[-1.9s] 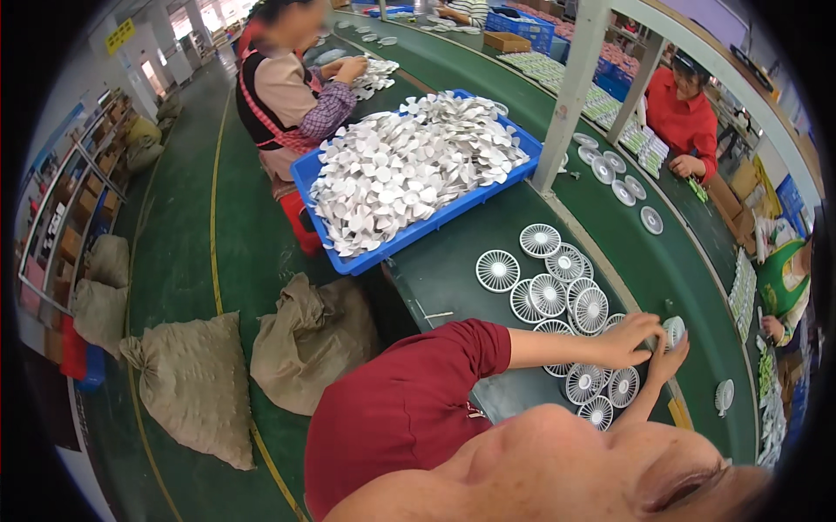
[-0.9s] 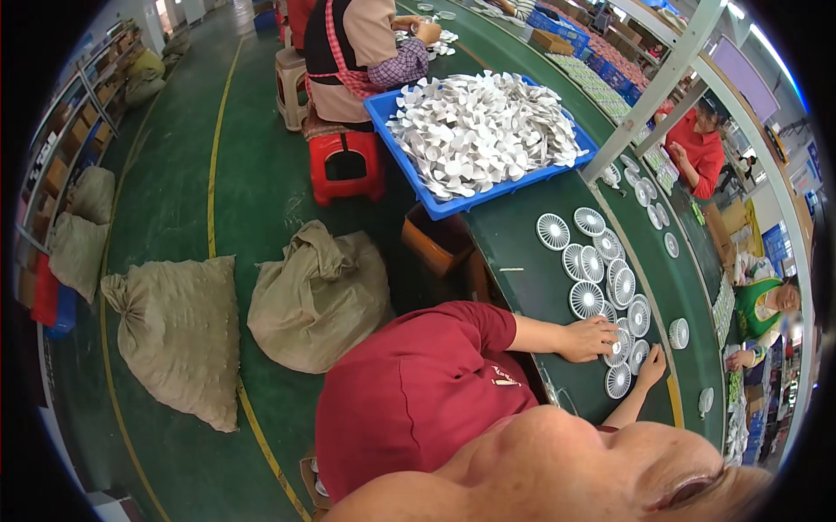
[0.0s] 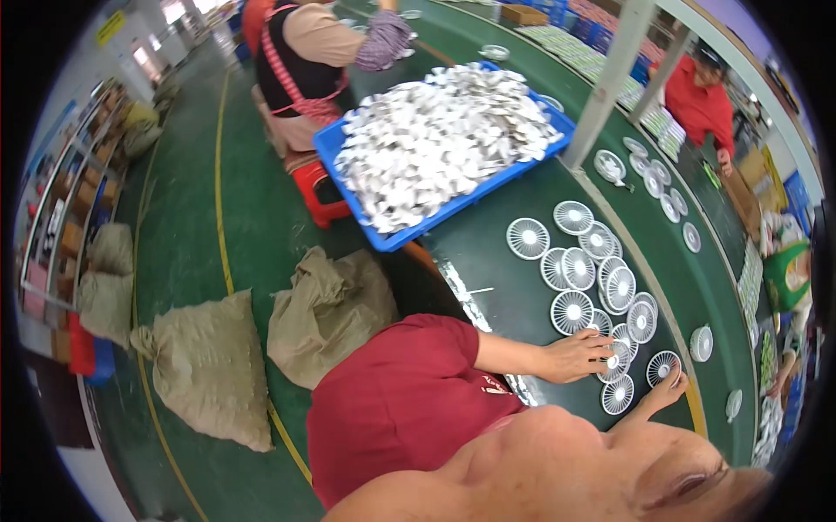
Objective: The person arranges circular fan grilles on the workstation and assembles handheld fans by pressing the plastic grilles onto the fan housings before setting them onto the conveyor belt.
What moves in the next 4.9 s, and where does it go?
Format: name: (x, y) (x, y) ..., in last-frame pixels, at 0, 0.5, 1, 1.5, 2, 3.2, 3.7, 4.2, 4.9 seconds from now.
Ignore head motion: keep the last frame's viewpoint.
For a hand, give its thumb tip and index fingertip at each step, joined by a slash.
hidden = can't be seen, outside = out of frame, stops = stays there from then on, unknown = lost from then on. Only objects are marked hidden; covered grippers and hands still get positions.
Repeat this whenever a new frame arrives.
white round fan grille: (664, 369) (665, 365) (661, 369) (661, 375) (657, 371) (639, 410) stops
white fan housing with blades: (609, 166) (609, 166) (609, 166) (609, 166) (609, 166) (609, 166) (609, 166) (609, 166) (651, 271)
white round fan grille: hidden hidden hidden hidden hidden (700, 288) (683, 300) (661, 313) (681, 333)
white round fan grille: hidden hidden hidden hidden (703, 242) (703, 242) (703, 242) (680, 270) hidden
white round fan grille: hidden hidden hidden hidden (712, 269) (712, 269) (695, 339) (660, 379) (660, 379)
white round fan grille: hidden hidden hidden hidden hidden (669, 273) (663, 354) stops
left hand: (585, 375)/(601, 372) (578, 382)/(594, 378) (577, 386)/(591, 386) (577, 388)/(590, 388) (575, 384)/(594, 383) (676, 278)/(682, 264) (681, 310)/(682, 303) (663, 272)/(675, 261) (671, 284)/(676, 278)
right hand: (677, 369)/(677, 369) (650, 367)/(665, 368) (648, 370)/(667, 368) (648, 373)/(663, 374) (642, 368)/(659, 367) (686, 295)/(689, 297) (690, 323)/(699, 315) (652, 324)/(659, 297) (671, 344)/(684, 326)

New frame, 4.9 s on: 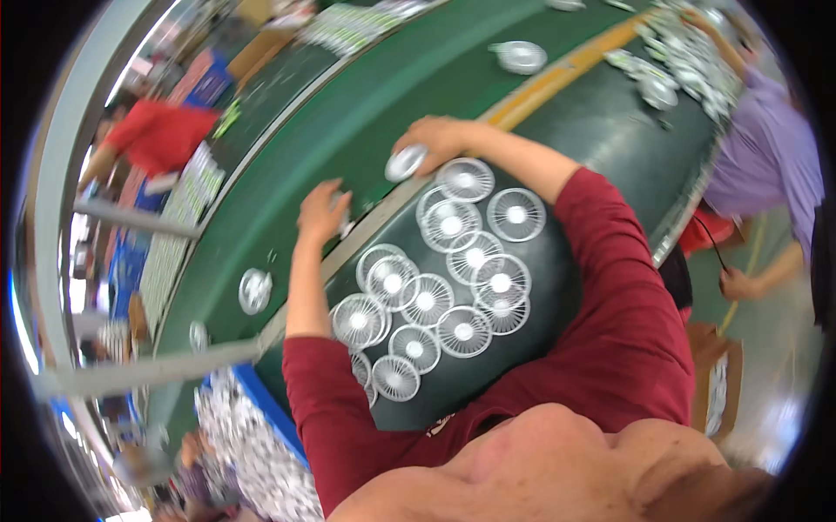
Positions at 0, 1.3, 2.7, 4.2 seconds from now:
white fan housing with blades: (340, 214) (286, 282) (281, 342) (479, 73)
white fan housing with blades: (255, 290) (255, 290) (255, 290) (345, 228)
white round fan grille: (406, 162) (376, 374) (295, 377) (451, 97)
left hand: (347, 192)/(340, 179) (303, 304)/(308, 265) (312, 259)/(308, 236) (305, 258)/(309, 245)
right hand: (422, 178)/(398, 156) (333, 336)/(301, 302) (289, 354)/(268, 319) (347, 249)/(329, 226)

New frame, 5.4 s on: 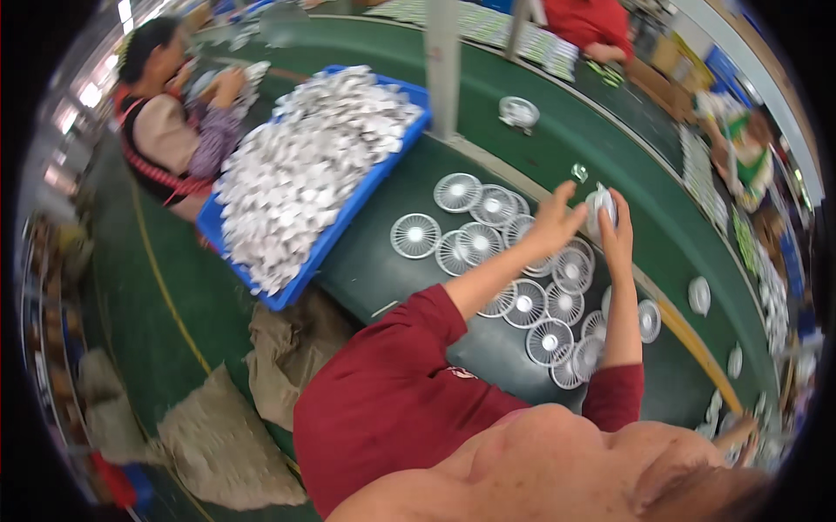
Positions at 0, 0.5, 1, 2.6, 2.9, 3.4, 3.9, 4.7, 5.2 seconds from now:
white fan housing with blades: (597, 214) (733, 328) stops
white fan housing with blades: (519, 112) (519, 112) (571, 158) (690, 314) (698, 323) (682, 302) (670, 290) (682, 268) (703, 292)
white round fan grille: (606, 210) (734, 326) stops
white round fan grille: hidden (572, 276) (572, 268) (612, 244) (624, 255) (627, 254) (633, 262) (675, 263) (705, 290)
left hand: (583, 209)/(572, 185) (539, 138)/(556, 108) (526, 126)/(524, 122) (573, 191)/(593, 198) (592, 224)/(597, 206) (577, 198)/(592, 192) (574, 194)/(582, 178) (627, 216)/(648, 184) unknown
right hand: (605, 211)/(614, 195) (587, 290)/(607, 258) (559, 265)/(570, 248) (571, 234)/(599, 205) (618, 221)/(588, 200) (570, 239)/(604, 203) (572, 243)/(608, 202) (619, 268)/(642, 251) (622, 320)/(632, 311)

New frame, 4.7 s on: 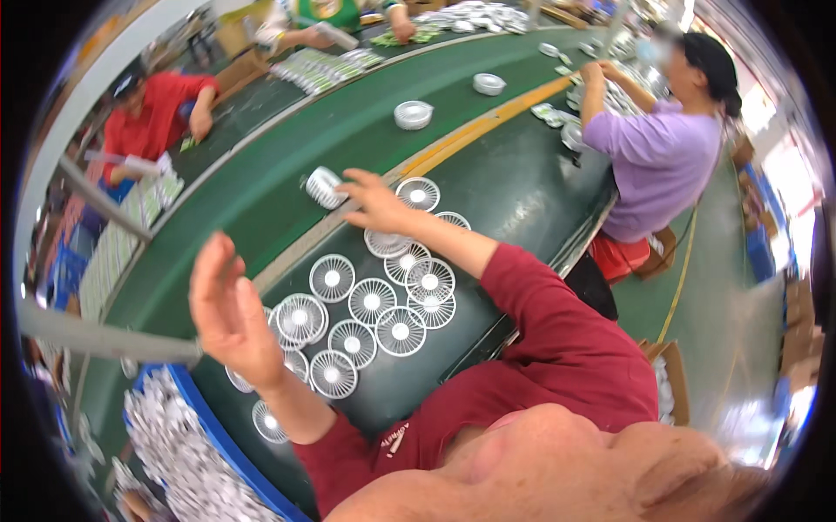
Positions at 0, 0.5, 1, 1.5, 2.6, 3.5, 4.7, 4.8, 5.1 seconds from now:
white fan housing with blades: (325, 188) (349, 175) stops
white round fan grille: (328, 185) (348, 171) stops
right hand: (347, 218)/(335, 188) (401, 225)/(396, 212) (403, 226)/(397, 214) (399, 228)/(395, 216) (404, 222)/(396, 210) (394, 223)/(387, 210) stops

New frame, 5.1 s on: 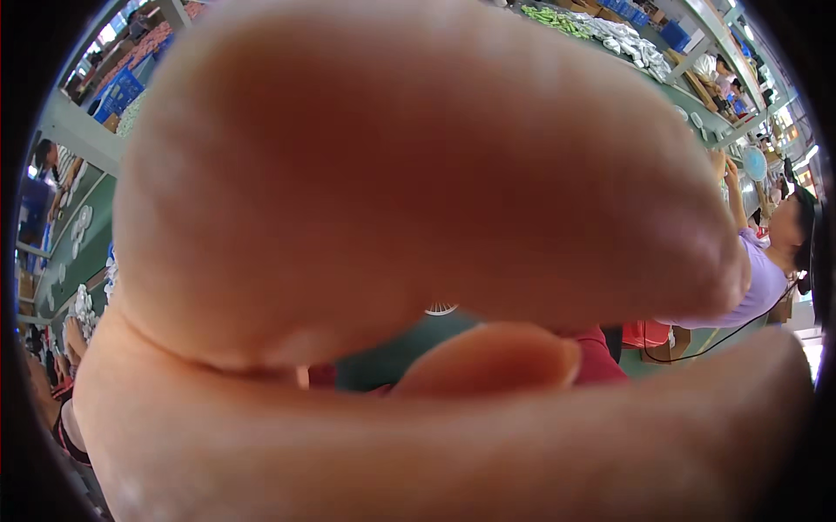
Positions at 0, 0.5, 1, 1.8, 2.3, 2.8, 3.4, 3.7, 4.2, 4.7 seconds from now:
left hand: (391, 298)/(333, 364) (375, 297)/(230, 294) (365, 268)/(147, 147) (356, 323)/(70, 228) unknown

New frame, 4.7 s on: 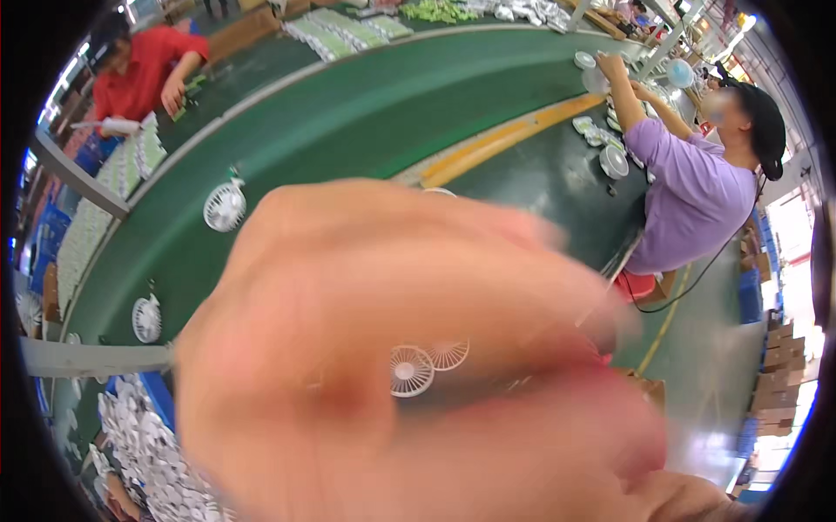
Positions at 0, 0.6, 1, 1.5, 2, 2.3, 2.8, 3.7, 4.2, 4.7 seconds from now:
white fan housing with blades: (225, 206) (225, 206) (225, 206) (225, 206) (293, 200) (273, 229) (307, 241) (316, 261) (353, 173) (372, 129)
white fan housing with blades: (146, 320) (146, 320) (146, 320) (146, 320) (146, 320) (146, 320) (146, 320) (146, 320) (146, 320) (245, 233)
white round fan grille: (399, 250) (398, 249) (398, 246) (393, 247) (409, 244) (341, 256) (309, 265) (307, 275) (352, 171) (371, 125)
left hand: (372, 271)/(386, 257) (442, 295)/(460, 244) (417, 269)/(449, 182) (255, 176)/(249, 155) (263, 214)/(257, 202) (265, 260)/(249, 239) (287, 272)/(275, 238) (308, 291)/(282, 282) (279, 249)/(252, 223) (229, 229)/(224, 221)
right hand: (409, 271)/(393, 240) (400, 274)/(386, 247) (399, 273)/(385, 245) (408, 272)/(388, 243) (406, 256)/(392, 237) (348, 262)/(336, 230) (322, 250)/(302, 220) (337, 243)/(309, 250) (351, 180)/(355, 143) (389, 268)/(371, 229)

